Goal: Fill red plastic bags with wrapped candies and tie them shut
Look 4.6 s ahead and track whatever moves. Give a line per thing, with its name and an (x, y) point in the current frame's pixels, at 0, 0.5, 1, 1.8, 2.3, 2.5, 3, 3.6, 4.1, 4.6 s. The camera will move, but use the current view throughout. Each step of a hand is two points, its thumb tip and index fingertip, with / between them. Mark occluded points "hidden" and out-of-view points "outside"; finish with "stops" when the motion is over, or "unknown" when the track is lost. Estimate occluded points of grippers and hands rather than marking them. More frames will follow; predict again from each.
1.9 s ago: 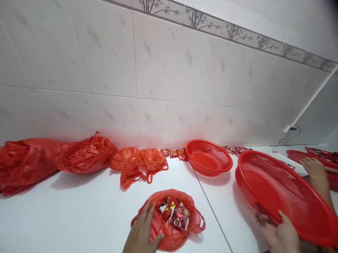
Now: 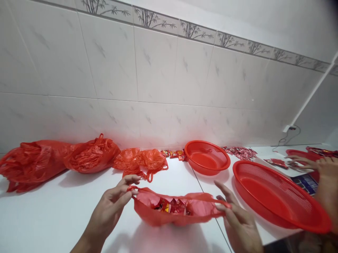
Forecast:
red plastic bag with candies: (174, 209) (146, 241) outside outside outside outside outside (159, 222) (163, 220) (168, 226)
left hand: (132, 194)/(136, 199) (123, 247)/(147, 208) outside/(168, 243) outside/(154, 236) outside outside (150, 210)/(145, 216) (144, 202)/(147, 195) (156, 206)/(159, 200) (165, 210)/(168, 221)

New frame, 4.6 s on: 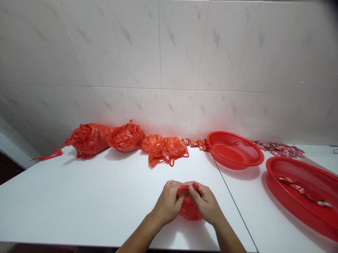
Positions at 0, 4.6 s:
left hand: (187, 190)/(190, 199) (147, 157)/(148, 156)
right hand: (190, 188)/(183, 190) (170, 175)/(177, 164)

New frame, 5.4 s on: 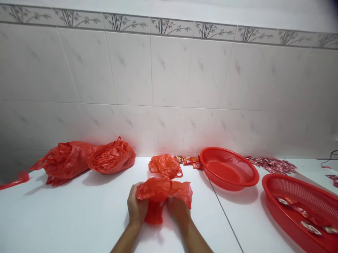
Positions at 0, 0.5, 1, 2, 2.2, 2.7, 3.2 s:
thin red plastic bag: (170, 193) (168, 192) (167, 192) (160, 203) (154, 200) (163, 191) (165, 197)
small crumpled red plastic bag: (149, 195) (152, 187) (153, 179) (111, 187) stops

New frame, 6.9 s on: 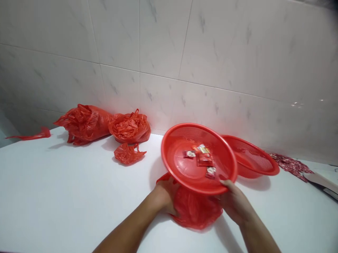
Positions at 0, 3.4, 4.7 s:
large red plastic colander basket: (199, 159) (300, 194) (300, 194)
thin red plastic bag: hidden (185, 180) (193, 168)
right hand: (221, 179)/(211, 178) (231, 196)/(236, 183) (223, 162)/(223, 162)

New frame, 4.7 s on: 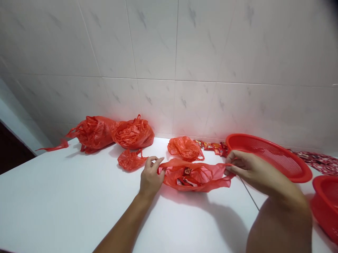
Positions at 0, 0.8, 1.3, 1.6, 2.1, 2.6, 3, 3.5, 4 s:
thin red plastic bag: (193, 176) (191, 165) (197, 167) (201, 171) (187, 189) (190, 185) (196, 178) (185, 186) (186, 186)
left hand: (161, 167)/(163, 161) (152, 145)/(157, 139) (160, 145)/(160, 143) (165, 145)/(163, 139) (197, 163)/(199, 168) (190, 160)/(191, 163) (195, 179)/(196, 152) (194, 159)/(199, 163) (192, 155)/(195, 161)
right hand: (227, 168)/(228, 168) (223, 148)/(227, 155) (235, 149)/(245, 158) (236, 139)/(235, 148) (181, 179)/(180, 164) (191, 149)/(199, 171) (202, 148)/(201, 162) (207, 164)/(202, 163) (200, 155)/(194, 157)

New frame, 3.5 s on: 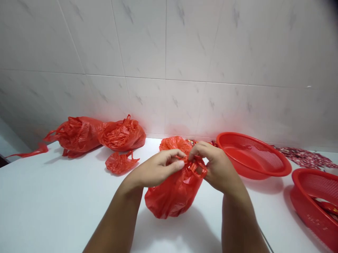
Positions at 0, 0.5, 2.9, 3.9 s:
small crumpled red plastic bag: (120, 163) (120, 163) (120, 163) (182, 187)
left hand: (182, 162)/(188, 165) (181, 157)/(184, 163) (119, 184)/(119, 171) (186, 194)/(195, 197)
right hand: (197, 166)/(191, 165) (189, 157)/(183, 159) (200, 164)/(199, 168) unknown

